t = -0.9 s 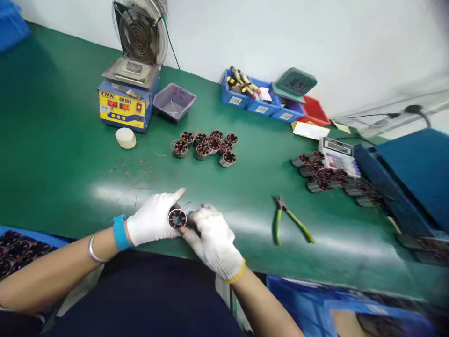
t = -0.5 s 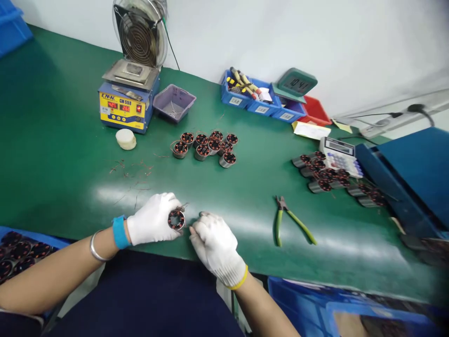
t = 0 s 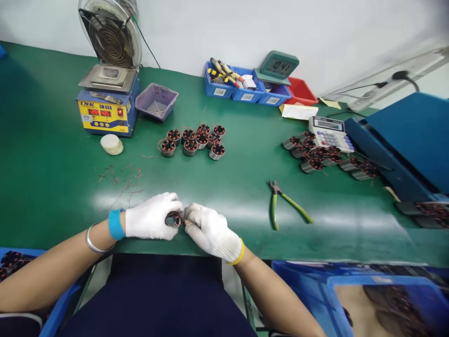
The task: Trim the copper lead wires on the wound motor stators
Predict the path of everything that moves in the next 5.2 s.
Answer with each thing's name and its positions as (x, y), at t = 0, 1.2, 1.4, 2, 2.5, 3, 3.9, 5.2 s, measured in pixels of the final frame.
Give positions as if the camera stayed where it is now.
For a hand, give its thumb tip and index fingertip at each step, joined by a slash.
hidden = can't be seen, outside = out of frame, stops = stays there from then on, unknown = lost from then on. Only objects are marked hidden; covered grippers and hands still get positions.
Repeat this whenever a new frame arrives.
copper-wound motor stator: (173, 219) (175, 213) (167, 223) (165, 223) (174, 225) (180, 224) (176, 216) (172, 213)
left hand: (172, 226)/(176, 221) (179, 215)/(178, 217) (163, 233)/(169, 197) (166, 233)/(164, 220) (176, 232)/(179, 223) (180, 240)/(179, 219) (184, 228)/(180, 205) (180, 233)/(178, 185)
right hand: (186, 223)/(185, 228) (185, 246)/(191, 259) (196, 231)/(199, 210) (175, 221)/(180, 231) (188, 225)/(192, 239) (193, 223)/(196, 235) (181, 212)/(188, 224) (187, 204)/(179, 189)

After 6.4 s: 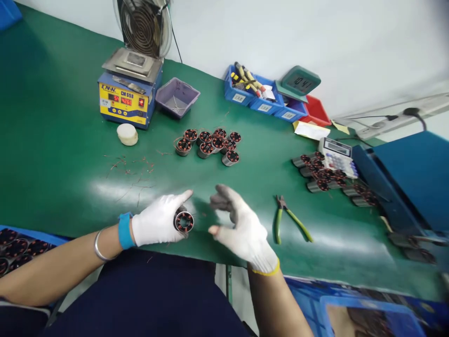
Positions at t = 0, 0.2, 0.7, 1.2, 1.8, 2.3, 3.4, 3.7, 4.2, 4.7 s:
left hand: (182, 231)/(191, 192) (184, 228)/(190, 197) (187, 216)/(186, 219) (184, 216)/(184, 218) (192, 227)/(181, 200) (185, 226)/(181, 215) (180, 225)/(183, 213) (191, 196)/(189, 198) (185, 230)/(183, 221) (187, 237)/(189, 208)
right hand: (202, 225)/(212, 188) (203, 222)/(202, 199) (207, 215)/(197, 197) (204, 214)/(196, 214) (202, 211)/(200, 211) (195, 203)/(194, 207) (197, 218)/(198, 220) (196, 222)/(195, 221) (196, 223)/(193, 219) (197, 227)/(193, 228)

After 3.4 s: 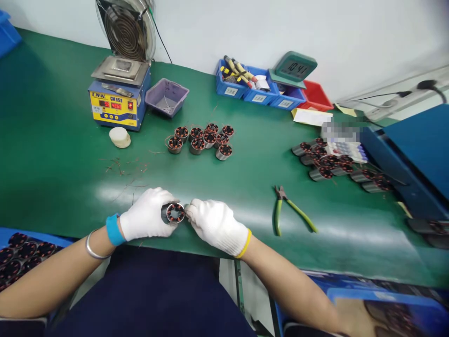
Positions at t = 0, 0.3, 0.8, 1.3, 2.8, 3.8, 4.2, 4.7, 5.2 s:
copper-wound motor stator: (175, 213) (176, 216) (176, 216) (173, 218) (169, 226) (174, 212) stops
left hand: (174, 222)/(177, 210) (182, 192)/(182, 195) (179, 226)/(177, 218) (178, 232)/(182, 204) (171, 221)/(174, 226) (172, 218)/(174, 213) (169, 218)/(173, 216) (175, 218)/(171, 214) (177, 221)/(173, 216)
right hand: (191, 214)/(193, 216) (191, 218)/(191, 217) (190, 218)/(189, 216) (190, 222)/(187, 224) (186, 227)/(187, 231) (190, 213)/(189, 215) (205, 216)/(218, 194) (182, 187)/(183, 171) (189, 198)/(193, 180)

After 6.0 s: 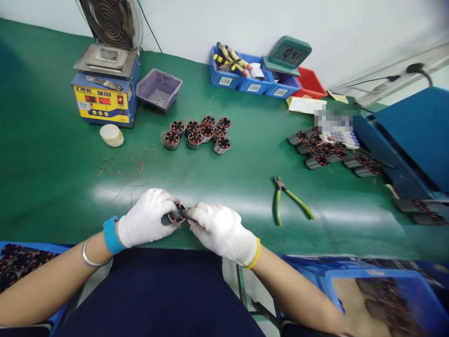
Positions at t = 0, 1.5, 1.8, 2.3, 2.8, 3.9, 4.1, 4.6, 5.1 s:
copper-wound motor stator: (177, 213) (182, 216) (180, 222) (175, 219) (178, 219) (172, 218) (163, 211) (168, 211) (173, 205)
left hand: (178, 221)/(172, 216) (179, 243)/(185, 229) (164, 211)/(171, 214) (173, 199)/(174, 194) (176, 223)/(177, 216) (181, 222)/(170, 216) (177, 214)/(165, 203) (179, 215)/(165, 208) (177, 207)/(175, 201)
right hand: (191, 221)/(188, 216) (197, 216)/(191, 213) (198, 221)/(191, 219) (195, 216)/(191, 214) (191, 213)/(190, 218) (180, 216)/(185, 225) (215, 189)/(206, 200) (214, 192)/(206, 195) (199, 193)/(194, 198)

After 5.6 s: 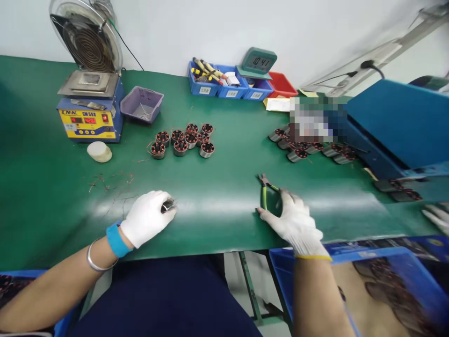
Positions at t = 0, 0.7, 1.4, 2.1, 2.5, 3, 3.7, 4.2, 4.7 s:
copper-wound motor stator: (167, 206) (157, 202) (158, 202) (152, 211) (149, 209) (160, 209) (158, 201) (155, 211) (154, 212)
green-handled cutting pliers: (271, 192) (257, 192) (193, 219) (194, 215) (205, 208) (209, 201) (206, 204) (202, 200) (187, 222)
left hand: (174, 206)/(171, 206) (164, 202)/(161, 201) (164, 201)/(161, 202) (158, 213)/(159, 190) (137, 206)/(149, 181) (161, 213)/(163, 203) (163, 202)/(161, 207) (165, 197)/(163, 203) (164, 196)/(163, 203)
right hand: (258, 206)/(279, 189) (257, 201)/(260, 183) (193, 232)/(178, 217) (192, 227)/(181, 212) (204, 223)/(199, 206) (170, 209)/(169, 209) (211, 229)/(216, 193) (215, 208)/(208, 189) (196, 239)/(185, 225)

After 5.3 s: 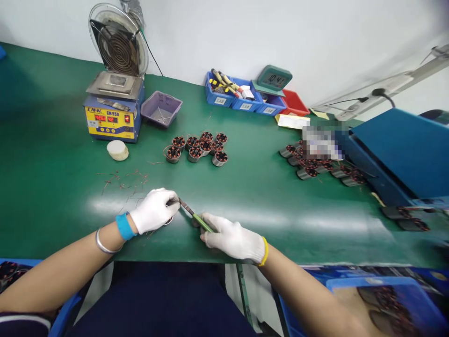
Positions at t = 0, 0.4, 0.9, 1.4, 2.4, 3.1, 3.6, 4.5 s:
copper-wound motor stator: (168, 216) (163, 216) (252, 189) (340, 192) stops
green-handled cutting pliers: (199, 219) (242, 213) (242, 213) (214, 216) (258, 208) stops
copper-wound motor stator: (173, 154) (173, 154) (173, 154) (173, 153) (186, 213) (184, 214) (180, 221) (179, 221)
left hand: (179, 203)/(176, 209) (157, 176)/(154, 173) (160, 181)/(155, 176) (173, 159)/(170, 148) (183, 218)/(191, 186) (183, 218)/(188, 183) (174, 227)/(183, 183) (182, 223)/(188, 204)
right hand: (203, 239)/(197, 231) (185, 226)/(189, 203) (257, 192)/(259, 187) (201, 233)/(195, 214) (192, 216)/(188, 213) (204, 204)/(205, 186) (192, 238)/(190, 224) (193, 223)/(188, 224)

